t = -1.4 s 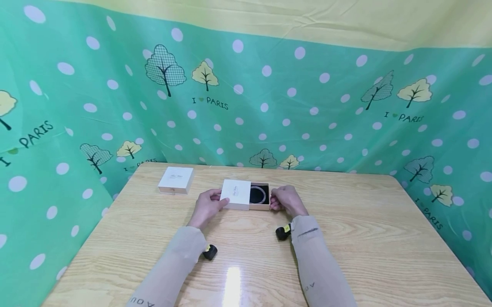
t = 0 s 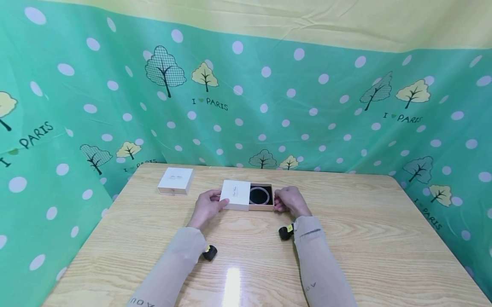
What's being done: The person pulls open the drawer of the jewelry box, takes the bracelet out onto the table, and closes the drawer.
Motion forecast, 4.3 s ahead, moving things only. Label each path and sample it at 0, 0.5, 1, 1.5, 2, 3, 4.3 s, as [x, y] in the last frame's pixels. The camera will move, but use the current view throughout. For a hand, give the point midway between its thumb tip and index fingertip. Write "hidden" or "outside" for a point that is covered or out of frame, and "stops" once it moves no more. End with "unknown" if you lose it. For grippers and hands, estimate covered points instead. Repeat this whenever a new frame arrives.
right hand: [273, 198] [274, 198] [274, 196] [276, 191] [277, 182] [258, 189] [252, 195]

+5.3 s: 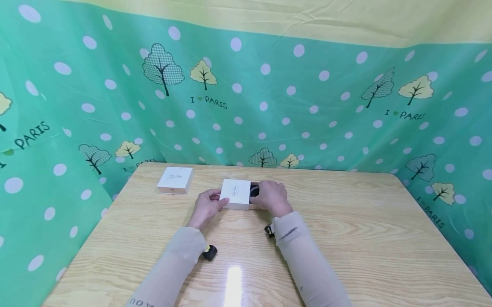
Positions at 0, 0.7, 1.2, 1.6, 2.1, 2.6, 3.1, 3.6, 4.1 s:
silver bangle bracelet: [256, 191] [252, 190] [253, 189] [254, 189] [258, 189] [265, 189] [272, 190] [279, 189] [282, 189]
right hand: [252, 197] [250, 197] [251, 196] [250, 194] [254, 188] [261, 189] [267, 189] [273, 189] [278, 191]

